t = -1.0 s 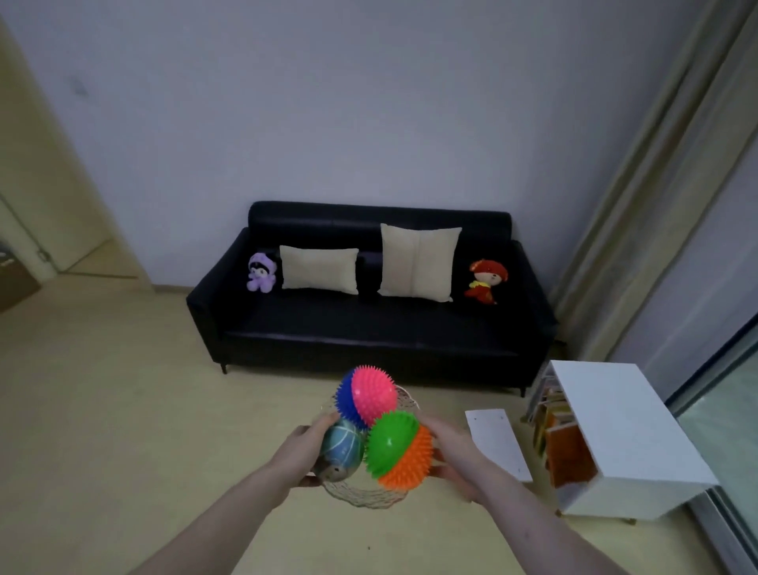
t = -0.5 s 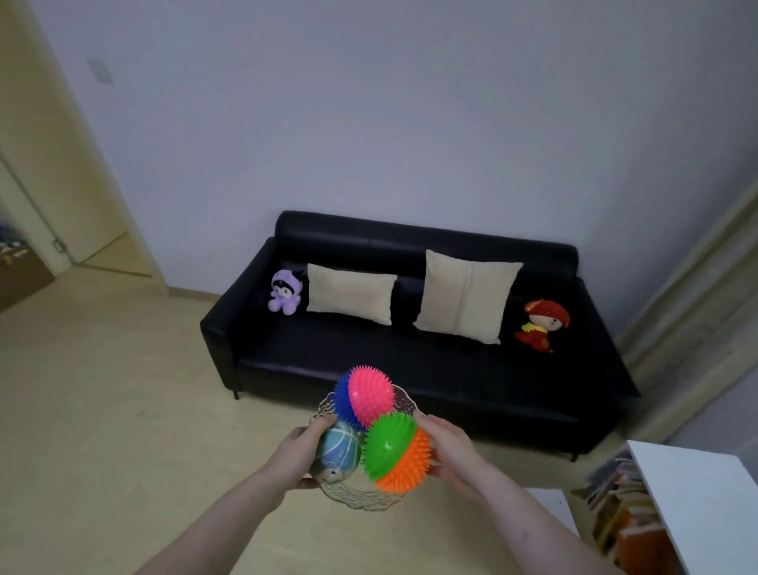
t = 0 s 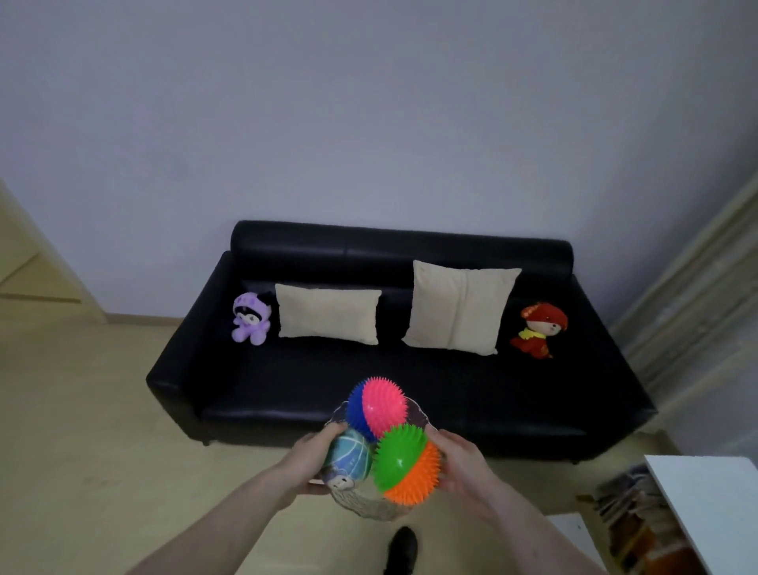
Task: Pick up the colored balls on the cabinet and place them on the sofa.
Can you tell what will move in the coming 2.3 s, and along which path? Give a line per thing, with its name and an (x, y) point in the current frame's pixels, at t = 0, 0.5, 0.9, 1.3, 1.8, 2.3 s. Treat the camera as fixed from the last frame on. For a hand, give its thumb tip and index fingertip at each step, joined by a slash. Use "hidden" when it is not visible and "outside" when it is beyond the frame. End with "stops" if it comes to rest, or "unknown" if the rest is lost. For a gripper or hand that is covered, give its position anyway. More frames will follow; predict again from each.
wire basket with colored balls: (380, 449) (403, 349) (405, 332) (398, 339) (390, 353) (392, 351)
left hand: (348, 426)/(346, 446) (383, 333)/(380, 351) (389, 319)/(385, 334) (384, 329)/(378, 340) (379, 347)/(368, 358) (378, 363)/(380, 351)
right hand: (419, 429)/(429, 433) (433, 334)/(445, 345) (428, 322)/(440, 335) (413, 331)/(421, 340) (402, 349)/(411, 355) (405, 353)/(418, 351)

